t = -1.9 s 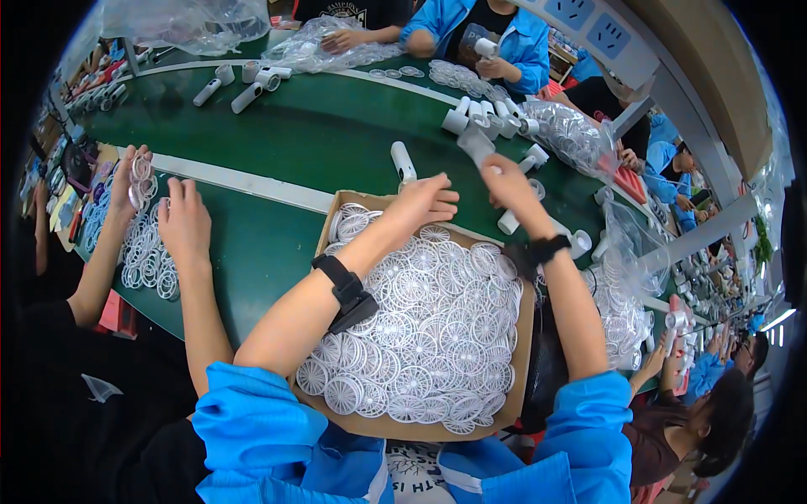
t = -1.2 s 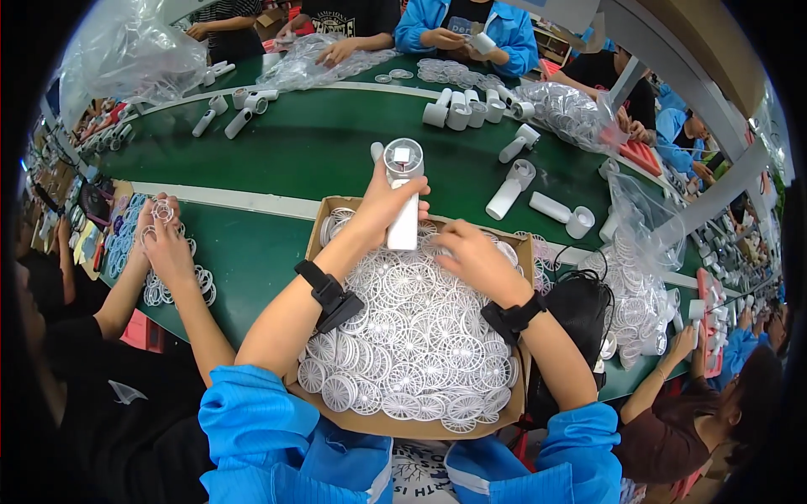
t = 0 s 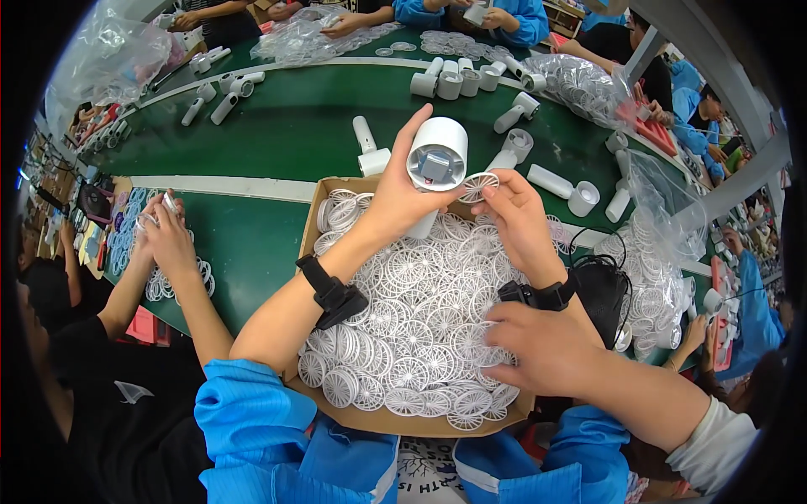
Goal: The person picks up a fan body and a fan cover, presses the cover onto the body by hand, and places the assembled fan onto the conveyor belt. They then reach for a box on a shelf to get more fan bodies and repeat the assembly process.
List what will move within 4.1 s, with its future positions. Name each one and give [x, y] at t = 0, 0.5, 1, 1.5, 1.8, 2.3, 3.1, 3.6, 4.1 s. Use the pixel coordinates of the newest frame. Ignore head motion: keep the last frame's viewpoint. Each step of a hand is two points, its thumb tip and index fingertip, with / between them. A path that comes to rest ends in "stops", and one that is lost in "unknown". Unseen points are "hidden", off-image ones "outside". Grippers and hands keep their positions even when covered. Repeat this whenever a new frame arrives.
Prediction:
white handheld fan body: [434, 174] [441, 173] [432, 172] [453, 185] [389, 147] [659, 205] hidden hidden [656, 352]
white handheld fan body: [369, 147] [369, 147] [369, 147] [369, 147] [369, 147] [369, 147] [330, 143] [336, 108] [346, 104]
round white spoked fan cover: [478, 188] [480, 191] [479, 191] [501, 176] hidden hidden hidden hidden hidden
left hand: [466, 193]/[432, 105] [466, 192]/[431, 107] [461, 178]/[423, 109] [463, 173]/[461, 157] [398, 134]/[393, 133] [408, 166]/[419, 133] [353, 166]/[342, 141] [359, 106]/[348, 109] [355, 100]/[342, 103]
right hand: [475, 329]/[462, 310] [489, 190]/[479, 178] [485, 199]/[473, 172] [458, 231]/[463, 199] [431, 242]/[439, 209] [655, 228]/[647, 214] [689, 291]/[685, 292] [674, 301]/[675, 293] [660, 336]/[673, 321]

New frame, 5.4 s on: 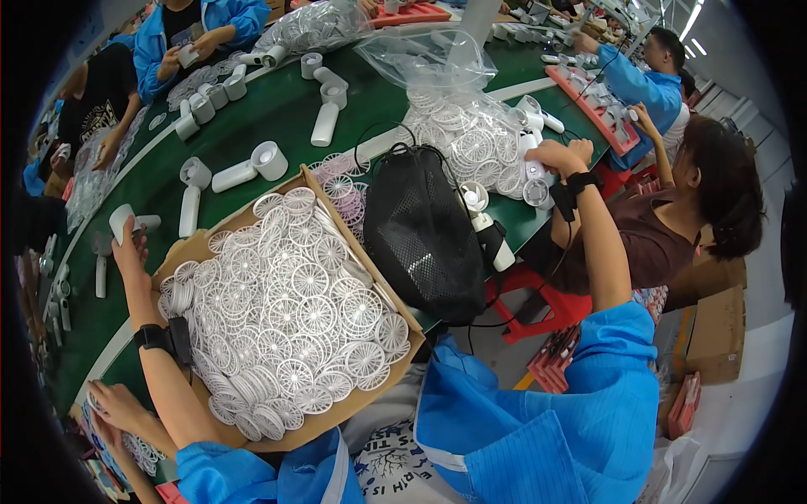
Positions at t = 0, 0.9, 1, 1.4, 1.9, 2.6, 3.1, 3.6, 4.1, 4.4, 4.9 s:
white handheld fan body: [130, 223] [131, 229] [137, 218] [123, 200] [145, 261] [71, 283] stops
white handheld fan body: [192, 195] [192, 195] [192, 195] [192, 195] [192, 195] [173, 206] [142, 202] [140, 239] [171, 241] [173, 234] [158, 239]
left hand: [132, 216]/[129, 224] [128, 232]/[126, 235] [133, 224]/[133, 227] [108, 205]/[119, 196] [187, 210]/[173, 200] [181, 222]/[168, 217] [176, 185]/[152, 180] [195, 209]/[131, 198] [212, 216]/[169, 194] [222, 227]/[175, 189] [224, 221]/[181, 187]
right hand: [528, 162]/[538, 154] [542, 109]/[551, 115] [549, 91]/[547, 89] [260, 164]/[257, 171] [289, 239]/[275, 230] [211, 212]/[213, 203] [206, 189]/[202, 172] [210, 203]/[204, 176] [221, 205]/[210, 181] [215, 222]/[200, 198] [218, 221]/[201, 196]

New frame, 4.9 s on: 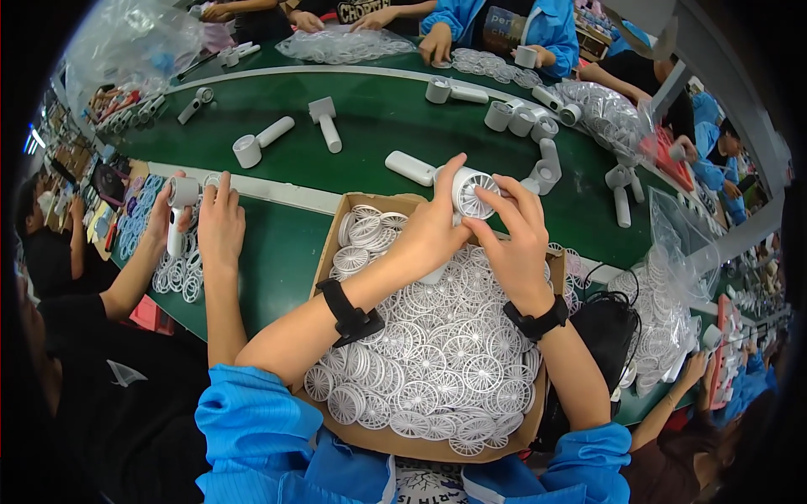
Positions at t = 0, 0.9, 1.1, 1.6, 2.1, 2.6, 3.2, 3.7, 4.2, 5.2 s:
white handheld fan body: [460, 214] [444, 233] [473, 232] [480, 242] [355, 134] [250, 136] stops
white handheld fan body: [412, 168] [412, 168] [412, 168] [412, 168] [412, 168] [437, 119] [488, 221] [470, 214] [463, 221] [472, 243]
round white spoked fan cover: hidden hidden hidden hidden hidden [451, 240] [498, 199] [494, 197] [500, 197] [483, 201]
left hand: [471, 223]/[457, 156] [484, 208]/[479, 167] [479, 200]/[482, 165] [490, 227]/[490, 169] [383, 157]/[372, 117] [431, 142]/[412, 104] [478, 212]/[430, 123] [473, 204]/[424, 128] [472, 203]/[431, 138] [470, 226]/[460, 157]
right hand: [472, 222]/[482, 191] [489, 205]/[494, 169] [491, 203]/[485, 171] [501, 195]/[486, 175] [438, 286]/[428, 253] [450, 253]/[440, 229] [498, 204]/[501, 185] [490, 216]/[509, 193] [485, 217]/[508, 183] [473, 227]/[484, 196]

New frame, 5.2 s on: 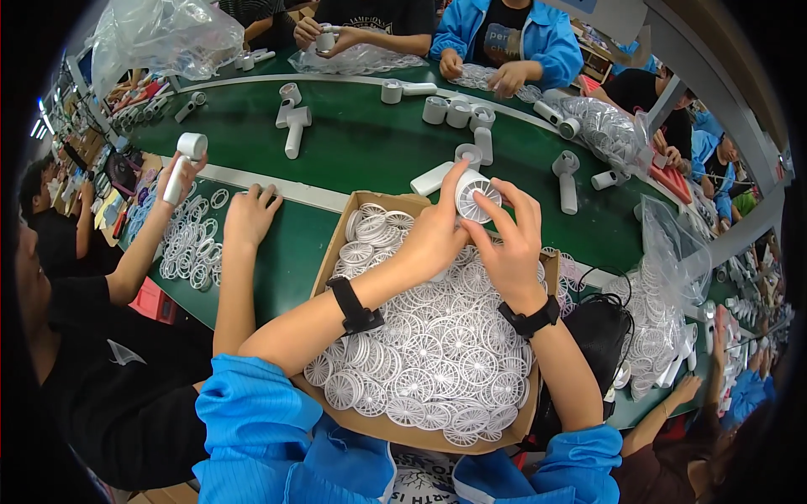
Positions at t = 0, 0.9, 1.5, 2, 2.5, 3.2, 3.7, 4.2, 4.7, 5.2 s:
white handheld fan body: [463, 215] [454, 214] [379, 124] [364, 98] stops
white handheld fan body: [444, 171] [444, 171] [444, 171] [425, 128] [461, 185] [439, 176] [472, 210] [476, 212] [494, 220] [490, 217]
round white spoked fan cover: [479, 200] [490, 195] [357, 121] hidden hidden hidden hidden hidden hidden hidden
round white spoked fan cover: hidden hidden hidden [452, 240] [484, 202] [479, 205] [484, 193] [487, 195] [482, 198] [473, 191]
left hand: [468, 225]/[460, 160] [485, 213]/[484, 166] [417, 154]/[404, 122] [435, 152]/[410, 127] [475, 206]/[431, 127] [464, 194]/[423, 123] [477, 223]/[466, 161] [478, 225]/[472, 165] [470, 204]/[473, 168] [459, 188]/[475, 180]
right hand: [470, 224]/[479, 194] [497, 198]/[497, 169] [447, 250]/[438, 227] [453, 247]/[449, 225] [486, 203]/[482, 191] [498, 207]/[472, 190] [477, 218]/[487, 191] [479, 217]/[485, 191] [494, 200]/[488, 174] [510, 191]/[493, 172]

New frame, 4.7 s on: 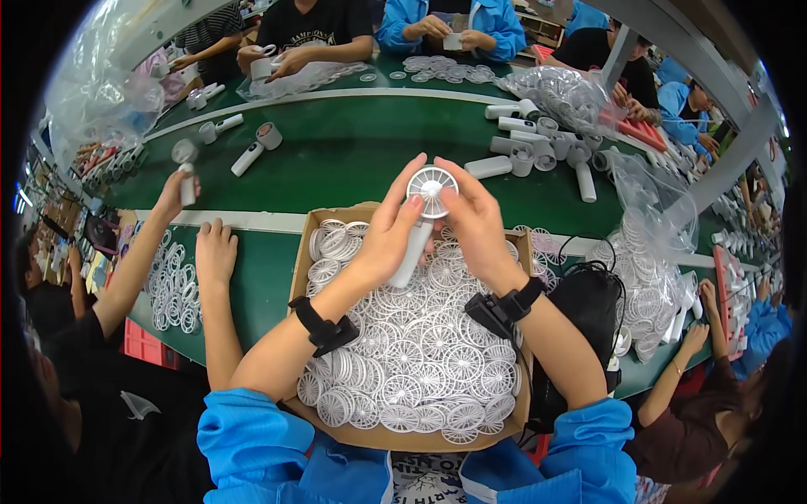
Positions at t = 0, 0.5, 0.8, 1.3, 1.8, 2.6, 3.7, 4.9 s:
white handheld fan body: [421, 219] [417, 215] [383, 212] [411, 196] [666, 242] [655, 372] [655, 363] [655, 363]
white handheld fan body: [499, 164] [499, 164] [499, 164] [499, 164] [499, 164] [484, 169] [395, 195] [400, 191]
round white spoked fan cover: [432, 192] [424, 186] [406, 175] hidden hidden hidden hidden hidden
left hand: [421, 201]/[420, 163] [407, 187]/[425, 174] [373, 183]/[395, 195] [375, 176]/[412, 174] [411, 151]/[409, 138] [470, 185]/[455, 165] [440, 199]/[387, 133] [435, 197]/[377, 142]
right hand: [443, 191]/[435, 166] [461, 179]/[442, 162] [485, 167]/[448, 156] [399, 233]/[400, 208] [643, 291]/[675, 260] [627, 381]/[656, 374] [447, 202]/[449, 194] [461, 199]/[462, 176]

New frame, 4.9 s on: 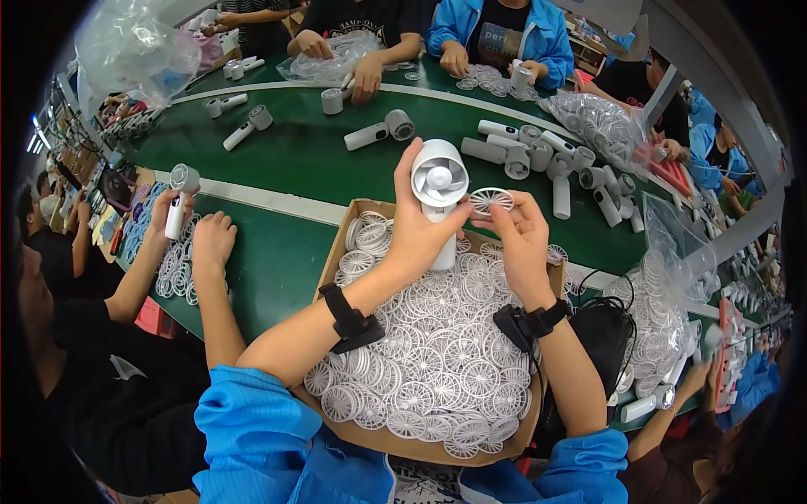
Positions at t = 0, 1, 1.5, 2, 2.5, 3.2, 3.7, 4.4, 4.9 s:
white handheld fan body: [440, 195] [462, 219] [460, 223] [503, 215] [451, 146] [415, 148] stops
white handheld fan body: [496, 155] [496, 155] [496, 155] [496, 155] [496, 155] [463, 173] [478, 202] [477, 200] [468, 210]
round white spoked fan cover: hidden hidden hidden hidden hidden [467, 283] [523, 210] [514, 212] [512, 200]
left hand: [466, 207]/[417, 143] [466, 225]/[457, 166] [471, 231]/[462, 173] [471, 219]/[473, 164] [419, 145]/[407, 114] [459, 185]/[459, 160] [501, 203]/[460, 155] [495, 213]/[472, 148] [493, 208]/[465, 152]
right hand: [490, 213]/[494, 190] [474, 227]/[479, 195] [477, 227]/[479, 198] [483, 216]/[487, 174] [450, 274]/[444, 244] [458, 290]/[463, 278] [523, 210]/[520, 199] [511, 216]/[506, 202] [519, 220]/[509, 198]

